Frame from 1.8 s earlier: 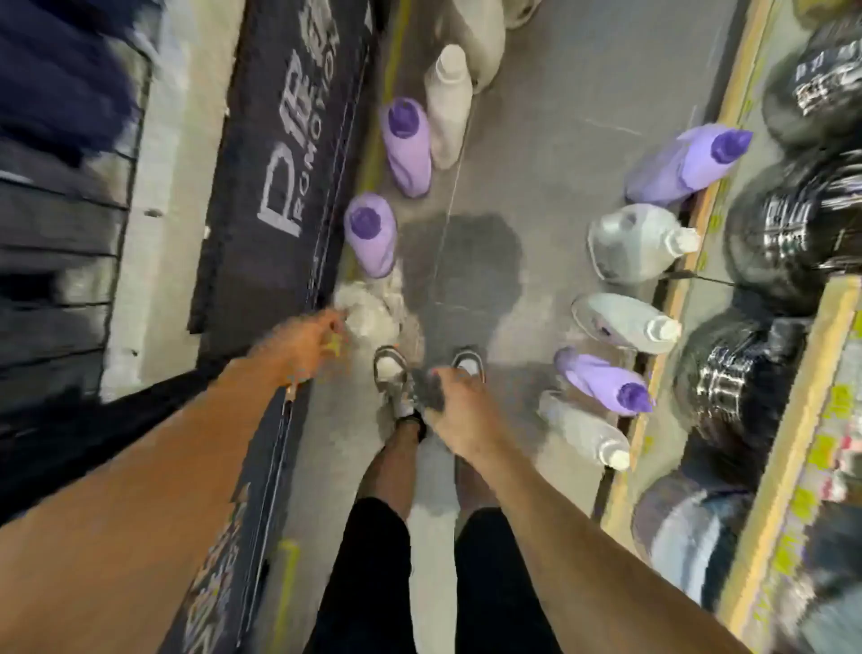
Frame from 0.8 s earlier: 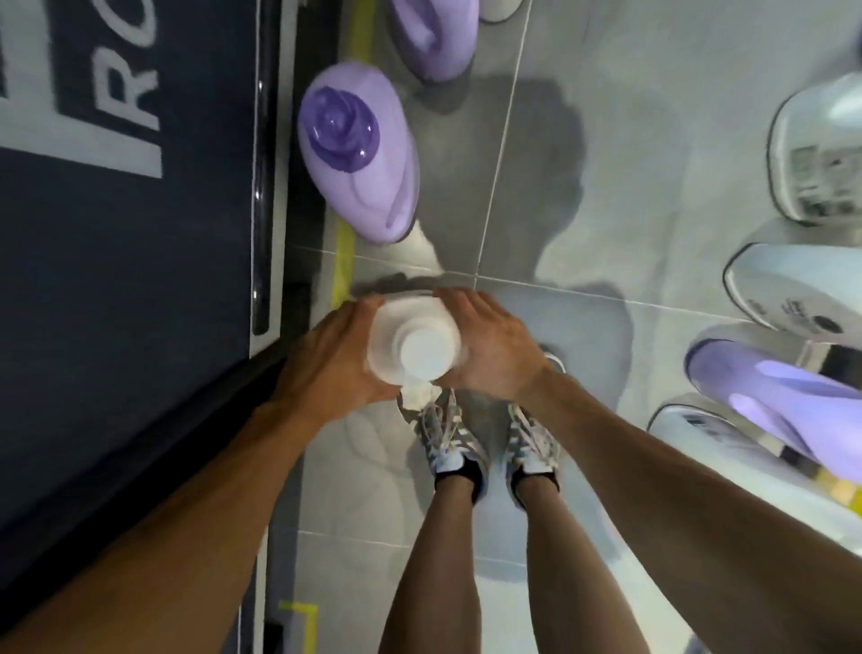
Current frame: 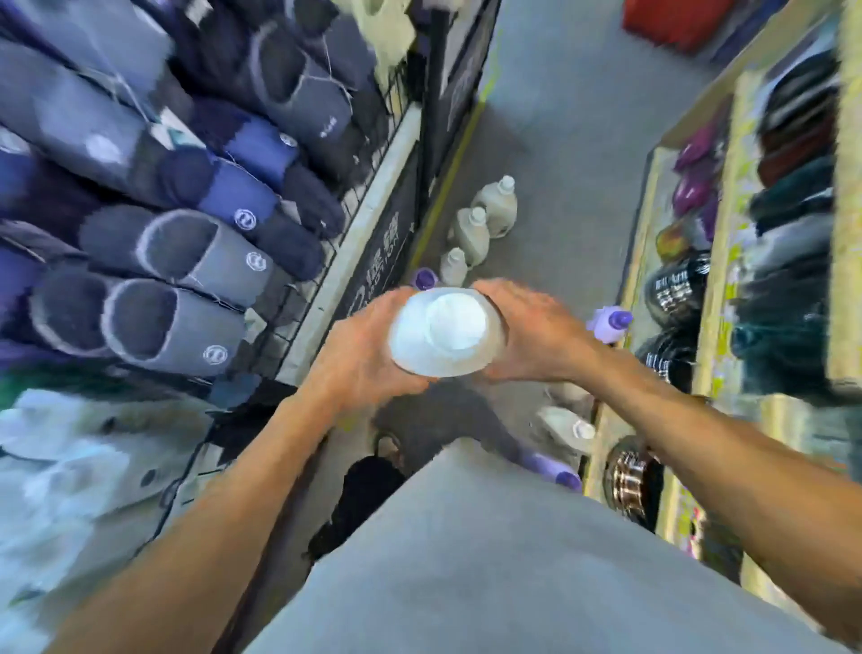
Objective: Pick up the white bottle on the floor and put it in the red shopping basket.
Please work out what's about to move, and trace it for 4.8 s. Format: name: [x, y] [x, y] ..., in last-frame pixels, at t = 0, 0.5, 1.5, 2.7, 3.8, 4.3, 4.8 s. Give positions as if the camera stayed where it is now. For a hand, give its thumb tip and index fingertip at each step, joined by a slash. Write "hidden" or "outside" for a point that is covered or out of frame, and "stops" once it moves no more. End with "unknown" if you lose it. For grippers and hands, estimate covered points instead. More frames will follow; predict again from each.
white detergent bottle: [446, 333] [273, 424] hidden outside outside outside outside
left hand: [432, 380]/[422, 296] [295, 465]/[181, 355] unknown
right hand: [475, 371]/[470, 292] [347, 436]/[278, 326] unknown

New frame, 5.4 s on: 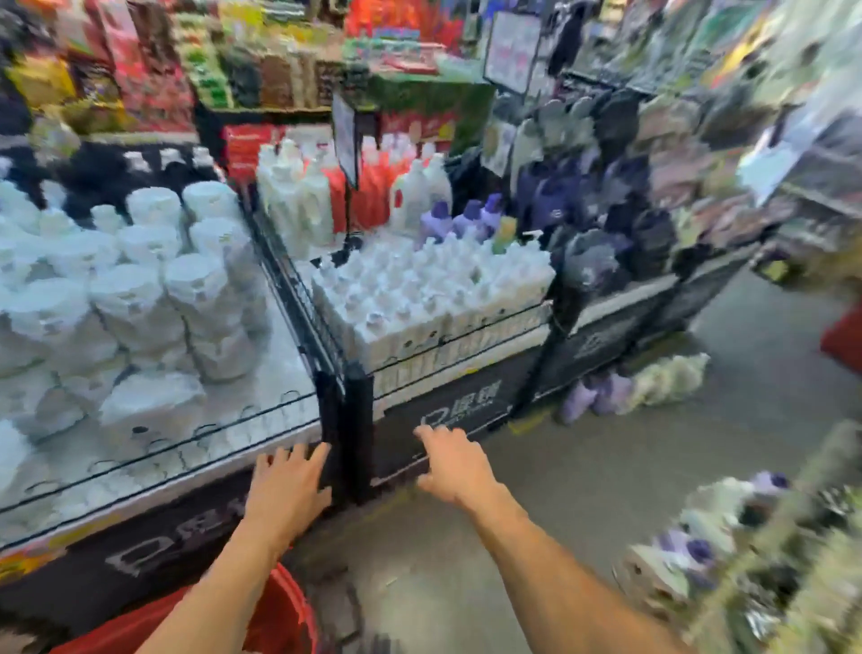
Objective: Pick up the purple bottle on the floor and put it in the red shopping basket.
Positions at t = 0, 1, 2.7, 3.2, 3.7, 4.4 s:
purple detergent bottle: [81, 532] [81, 532] [594, 393] [601, 397] [621, 393] [705, 281]
left hand: [317, 515]/[312, 468] [650, 348]/[654, 331] unknown
right hand: [423, 475]/[423, 429] [727, 397]/[753, 377] [604, 392]/[594, 382] [606, 404]/[602, 390] [628, 401]/[623, 387] [716, 292]/[709, 278]

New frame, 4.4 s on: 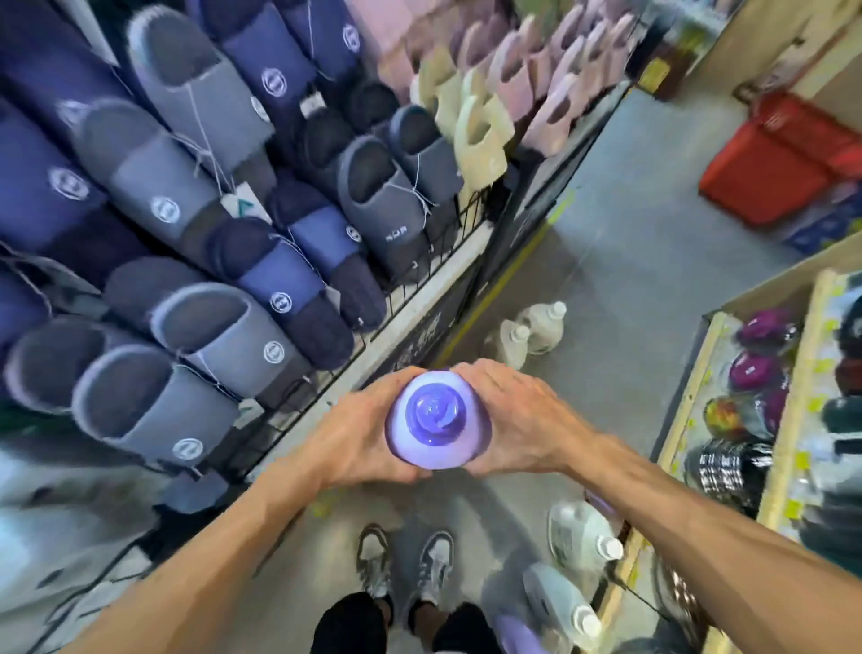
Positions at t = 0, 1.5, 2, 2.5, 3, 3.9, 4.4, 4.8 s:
purple detergent bottle: [436, 421] hidden hidden hidden hidden hidden outside outside

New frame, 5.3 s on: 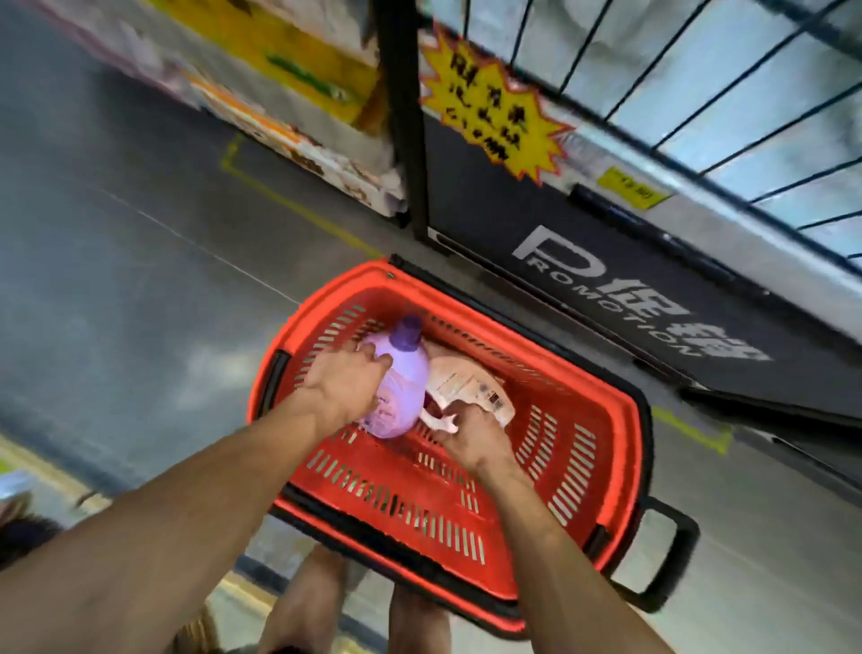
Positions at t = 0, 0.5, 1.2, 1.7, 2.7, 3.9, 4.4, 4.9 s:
left hand: [379, 398]/[385, 358] [381, 497]/[441, 391] unknown
right hand: [429, 427]/[442, 414] [621, 643]/[686, 546] unknown

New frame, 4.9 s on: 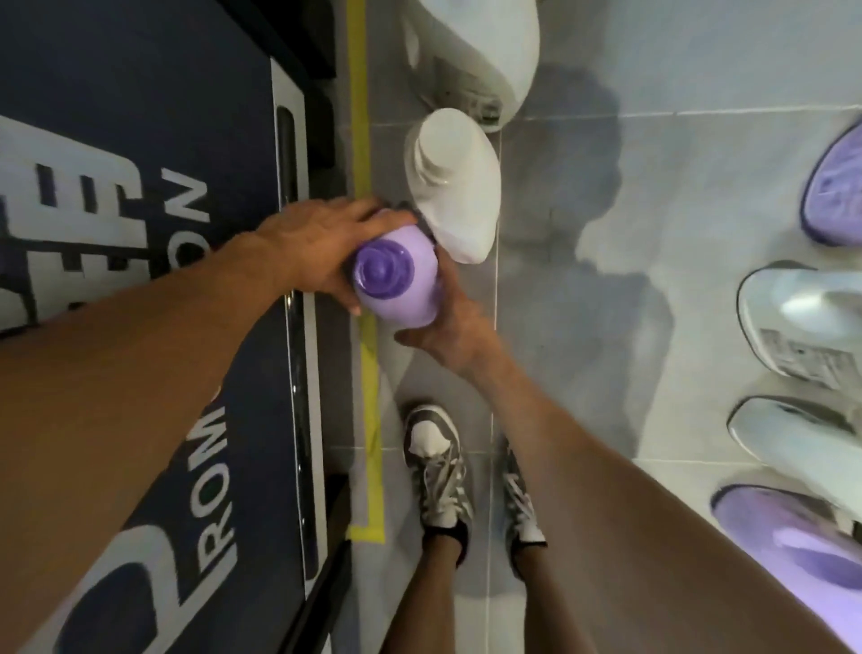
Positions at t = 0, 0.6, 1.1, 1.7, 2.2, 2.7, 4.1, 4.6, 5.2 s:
purple detergent bottle: [397, 275] [469, 367] hidden hidden hidden hidden hidden hidden outside
left hand: [361, 318]/[405, 215] [445, 417]/[447, 323] unknown
right hand: [391, 336]/[425, 252] [491, 428]/[491, 338] unknown

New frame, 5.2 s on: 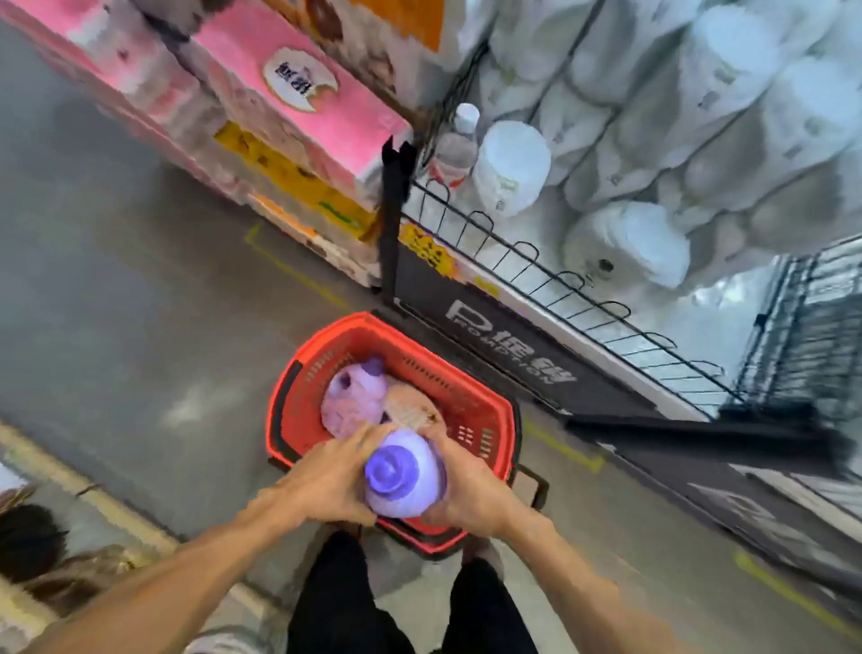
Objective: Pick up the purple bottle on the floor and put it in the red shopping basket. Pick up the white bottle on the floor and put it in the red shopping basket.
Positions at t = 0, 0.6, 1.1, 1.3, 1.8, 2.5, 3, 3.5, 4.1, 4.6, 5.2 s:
purple detergent bottle: [401, 473] [389, 441] [415, 429] [421, 428] [435, 458] hidden hidden hidden hidden hidden hidden
left hand: [377, 521]/[394, 429] [370, 455]/[393, 414] [404, 409]/[412, 386] [400, 406]/[405, 384] [438, 420]/[446, 377] outside outside outside outside outside outside
right hand: [409, 516]/[414, 436] [395, 464]/[401, 416] [426, 421]/[428, 416] [428, 425]/[435, 409] [491, 441]/[509, 415] outside outside outside outside outside outside

